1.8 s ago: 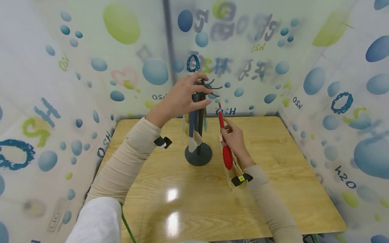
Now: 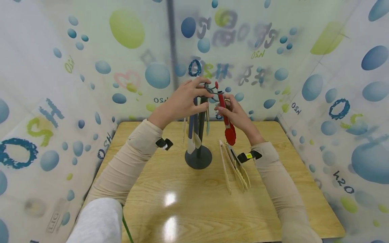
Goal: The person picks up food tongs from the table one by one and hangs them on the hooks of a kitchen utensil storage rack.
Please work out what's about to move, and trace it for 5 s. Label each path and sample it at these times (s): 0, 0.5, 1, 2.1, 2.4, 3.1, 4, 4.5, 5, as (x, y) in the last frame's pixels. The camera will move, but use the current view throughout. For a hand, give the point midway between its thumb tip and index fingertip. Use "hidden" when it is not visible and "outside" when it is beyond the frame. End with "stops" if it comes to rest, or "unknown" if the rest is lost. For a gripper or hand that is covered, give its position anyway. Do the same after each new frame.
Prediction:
red tongs: (227, 119) (214, 119) (208, 117) (197, 119) stops
off-white tongs: (226, 166) (226, 166) (226, 166) (226, 166) (218, 159) (222, 126) (212, 112) stops
right hand: (216, 103) (209, 108) (208, 106) (218, 152) (218, 153) (226, 113) (213, 107) (210, 106) (218, 110)

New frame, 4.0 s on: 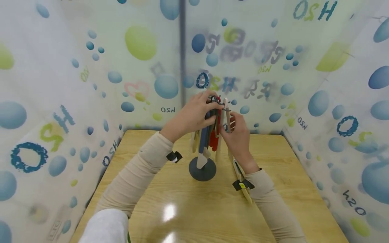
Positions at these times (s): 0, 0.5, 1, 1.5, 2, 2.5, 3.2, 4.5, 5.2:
off-white tongs: (227, 127) (220, 125) (217, 123) stops
pale yellow tongs: (241, 175) (241, 175) (241, 175) (240, 180) (241, 169) (236, 137) (231, 136) (217, 133) (216, 132)
left hand: (216, 112) (217, 113) (217, 110) (217, 110) (218, 110) (217, 112) (217, 113) (217, 111) (207, 101)
right hand: (221, 118) (218, 117) (226, 121) (232, 162) (235, 156) (235, 132) (230, 133) (218, 129) (218, 128)

